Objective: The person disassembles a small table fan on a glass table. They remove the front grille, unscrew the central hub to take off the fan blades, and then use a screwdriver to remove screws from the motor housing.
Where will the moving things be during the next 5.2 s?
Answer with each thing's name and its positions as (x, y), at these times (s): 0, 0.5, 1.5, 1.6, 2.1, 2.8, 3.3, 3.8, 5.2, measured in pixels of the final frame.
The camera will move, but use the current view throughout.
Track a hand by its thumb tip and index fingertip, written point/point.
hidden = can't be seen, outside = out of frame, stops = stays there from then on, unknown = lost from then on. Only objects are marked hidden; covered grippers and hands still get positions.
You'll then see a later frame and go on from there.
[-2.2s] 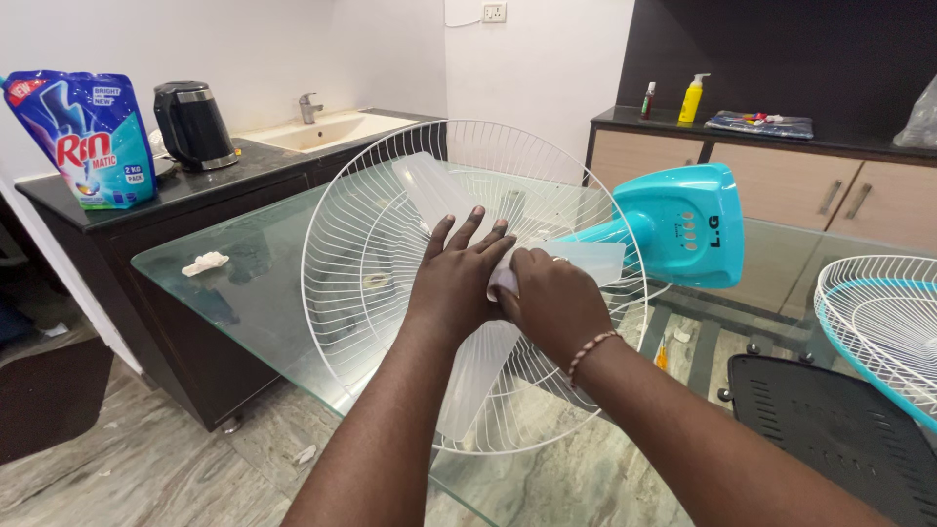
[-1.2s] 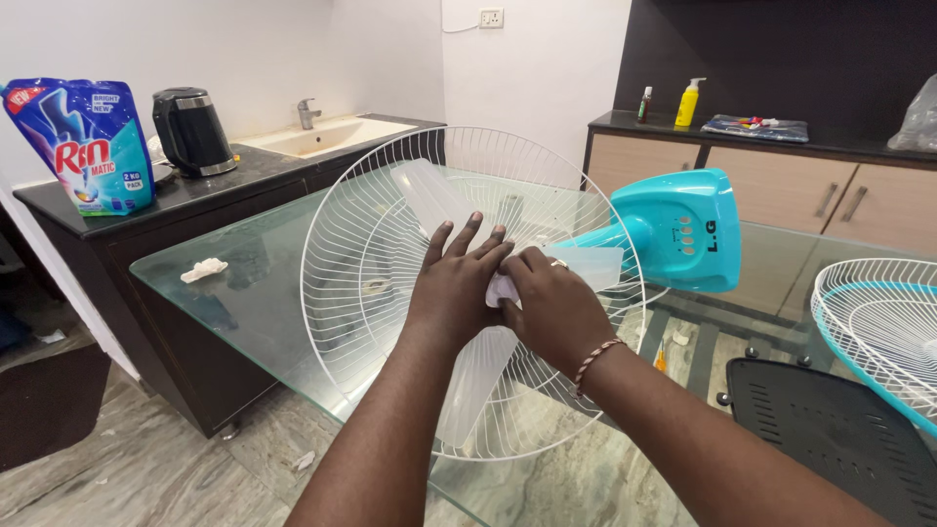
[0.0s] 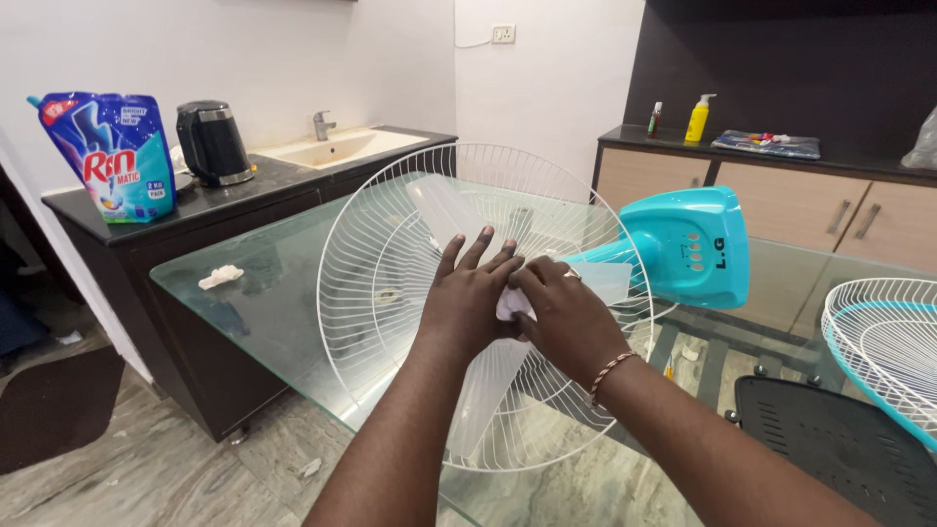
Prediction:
white round blade cap: (512, 303) (520, 302) (520, 299) (521, 303) (521, 304) (558, 296) (638, 319) (701, 390) (693, 396)
left hand: (522, 339)/(518, 256) (522, 335)/(520, 257) (516, 330)/(517, 256) (513, 331)/(517, 256) (521, 342)/(514, 257) (518, 333)/(513, 252) (608, 355)/(614, 317) (672, 430)/(676, 391) (686, 430)/(670, 391)
right hand: (513, 320)/(518, 285) (510, 319)/(529, 280) (514, 324)/(539, 302) (511, 325)/(528, 292) (519, 327)/(529, 297) (548, 318)/(573, 292) (636, 341)/(649, 311) (714, 402)/(713, 385) (594, 390)/(574, 366)

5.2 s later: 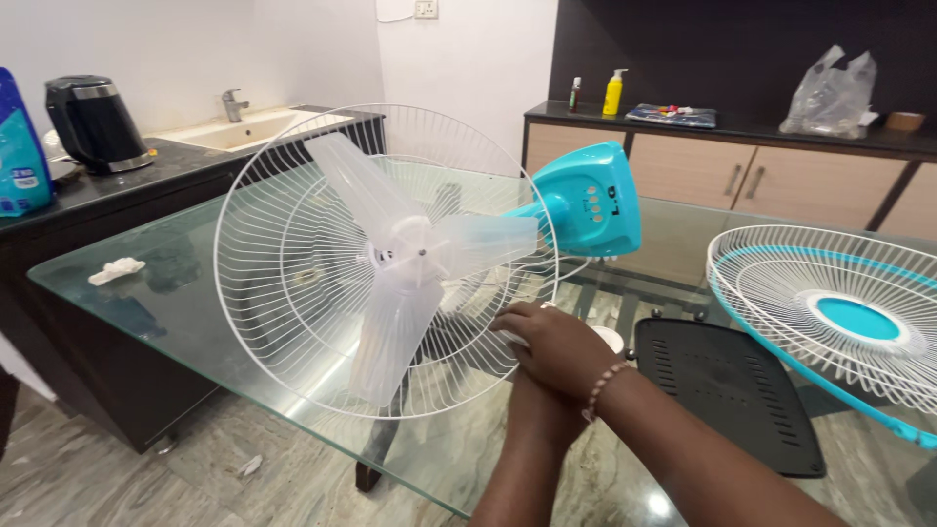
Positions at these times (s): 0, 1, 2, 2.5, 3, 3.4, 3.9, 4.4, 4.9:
white wire rear grille: (388, 256) (393, 253) (401, 253) (402, 253) (395, 255) (397, 259) (400, 256) (400, 256) (408, 265)
turquoise fan body with white motor: (543, 214) (543, 214) (543, 214) (543, 214) (543, 214) (543, 214) (543, 214) (520, 202) (537, 212)
left hand: (596, 374)/(582, 340) (487, 412)/(491, 397) (425, 309)/(418, 229) (426, 310)/(386, 252) (332, 338)/(305, 344) (323, 332)/(310, 328) (322, 327)/(320, 326) (329, 335)/(327, 337) (333, 316)/(337, 315)
right hand: (513, 347)/(494, 327) (475, 367)/(460, 317) (479, 369)/(460, 315) (481, 371)/(461, 317) (483, 371)/(459, 319) (482, 369)/(459, 317) (466, 298)/(475, 270) (394, 277)/(454, 222) (399, 299)/(437, 220)

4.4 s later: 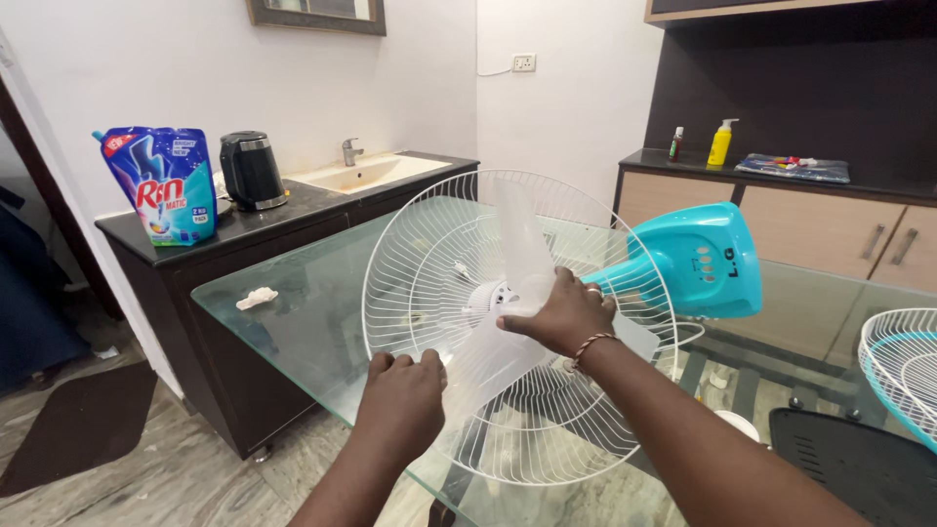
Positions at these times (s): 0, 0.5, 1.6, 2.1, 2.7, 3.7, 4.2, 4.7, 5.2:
translucent three-blade fan propeller: (536, 312) (530, 311) (548, 297) (568, 296) (650, 338) (782, 406) (874, 370) (928, 391) (892, 429)
turquoise fan body with white motor: (646, 274) (667, 286) (697, 294) stops
left hand: (438, 383)/(435, 384) (441, 364)/(443, 361) (478, 366)/(474, 314) (484, 297)/(488, 325) (625, 333)/(617, 347) (757, 395)/(751, 354) (786, 391)/(776, 358) (820, 394)/(741, 349) (853, 438)/(833, 442)
right hand: (500, 331)/(560, 280) (505, 354)/(544, 277) (553, 289)/(567, 261) (589, 307)/(610, 271) (707, 419)/(690, 365) (825, 418)/(798, 385) (896, 380)/(865, 375) outside/(899, 416) (911, 452)/(862, 453)

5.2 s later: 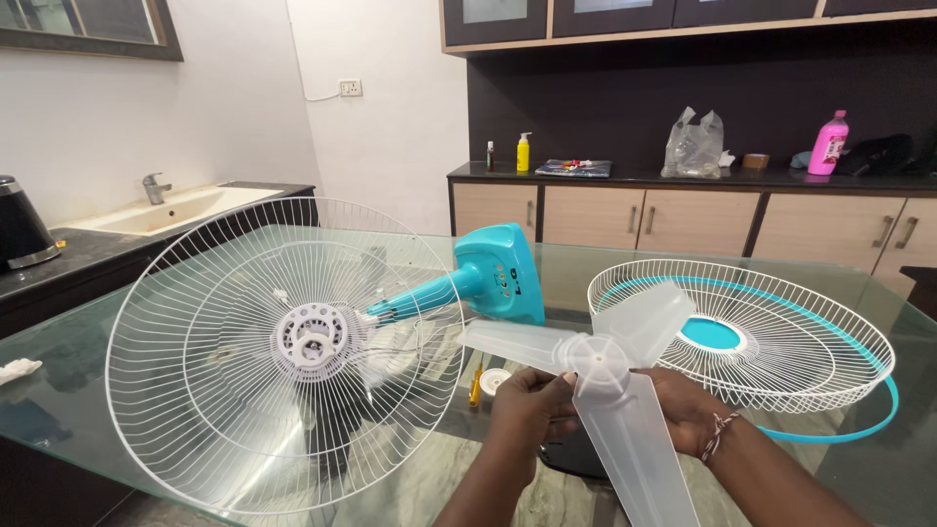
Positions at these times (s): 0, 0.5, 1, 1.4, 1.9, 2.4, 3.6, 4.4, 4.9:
translucent three-blade fan propeller: (599, 362) (607, 374) (614, 379) (605, 383) stops
white wire rear grille: (313, 341) (313, 341) (313, 341) (313, 341) (313, 341) (312, 342) (313, 342) (306, 351) (308, 360)
white plastic lock ring: (312, 347) (312, 347) (312, 347) (312, 347) (312, 347) (312, 347) (316, 353) (377, 399) (410, 397)
left hand: (571, 376)/(568, 382) (570, 377)/(575, 387) (585, 403)/(585, 405) (573, 401)/(574, 410) (451, 384)/(453, 380) (348, 410)/(334, 360) (326, 367)/(289, 345) (390, 414)/(351, 390) (403, 422)/(380, 391)
right hand: (614, 376)/(591, 385) (647, 379)/(629, 385) (663, 366)/(665, 386) (597, 349)/(627, 366) (456, 387)/(460, 374) (387, 459)/(381, 419) (385, 450)/(385, 418) (401, 443)/(402, 422) (425, 417)/(426, 396)

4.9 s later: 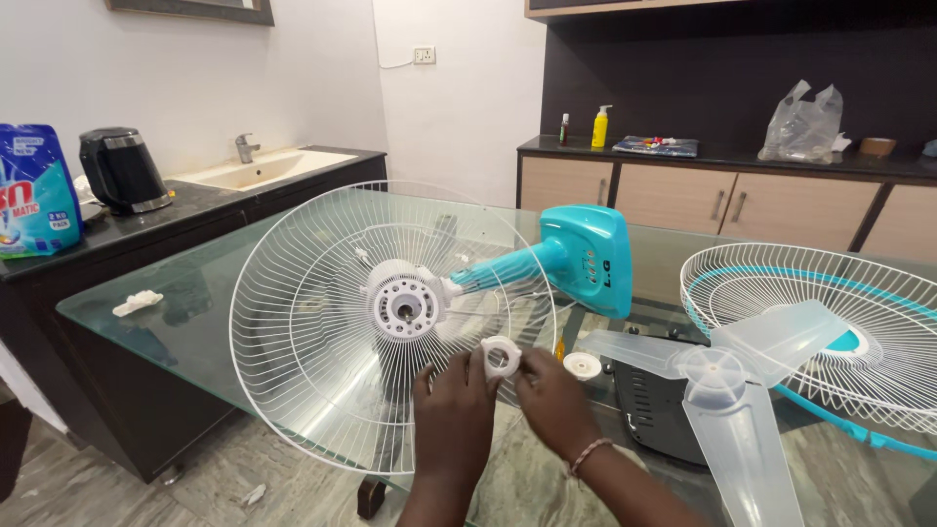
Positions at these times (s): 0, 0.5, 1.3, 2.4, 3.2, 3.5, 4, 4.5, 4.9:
white wire rear grille: (404, 310) (403, 308) (403, 305) (404, 305) (411, 303) (411, 303) (426, 308) (417, 331) (398, 330)
white plastic lock ring: (499, 356) (545, 342) (571, 397) hidden hidden (565, 402) stops
left hand: (498, 377)/(477, 345) (511, 391)/(491, 375) (501, 388)/(489, 387) (492, 387)/(490, 388) (297, 409)/(283, 394) (294, 415)/(279, 390) (345, 434)/(303, 438) (331, 467)/(326, 462) (302, 469)/(300, 461)
right hand: (515, 376)/(515, 357) (557, 343)/(555, 330) (581, 384)/(575, 379) (530, 356)/(537, 365) (539, 360)/(540, 351) (541, 360)/(534, 360) (564, 314)/(555, 322) (563, 311)/(553, 318) (544, 303)/(535, 306)

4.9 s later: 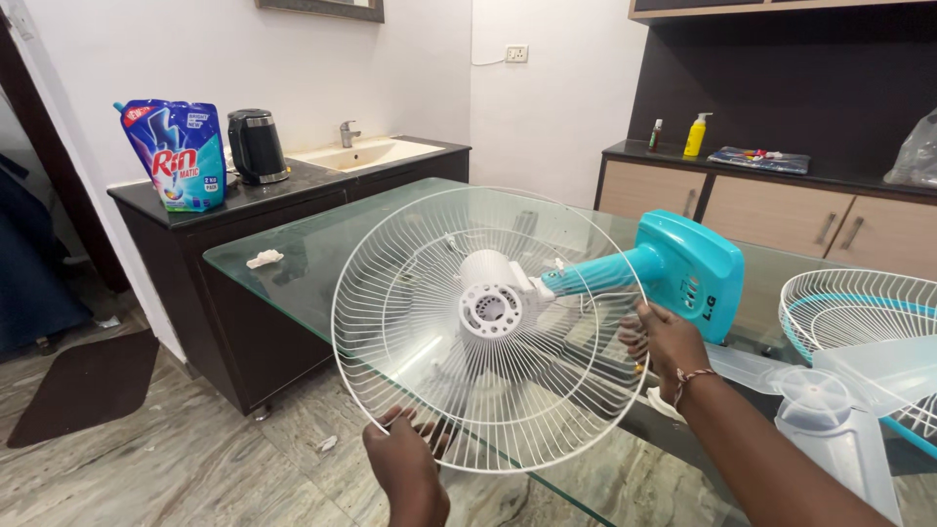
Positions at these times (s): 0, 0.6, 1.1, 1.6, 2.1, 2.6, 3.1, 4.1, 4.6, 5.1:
white wire rear grille: (490, 310) (428, 264) (393, 250) (369, 264) (366, 273) (372, 270) stops
left hand: (402, 417)/(399, 410) (348, 371)/(361, 371) (344, 351)/(358, 352) (348, 336)/(360, 344) (357, 303)/(350, 330) (373, 308)/(376, 334) (387, 311)/(383, 334) (503, 345)/(455, 323) (513, 341)/(461, 309) (511, 349)/(462, 309)
right hand: (639, 303)/(627, 306) (576, 272)/(557, 274) (505, 338)/(513, 304) (504, 336)/(505, 306) (500, 336)/(502, 306) (499, 338)/(503, 307) (512, 351)/(519, 319) (527, 335)/(533, 328) (528, 340)/(534, 333) (594, 366)/(603, 356)

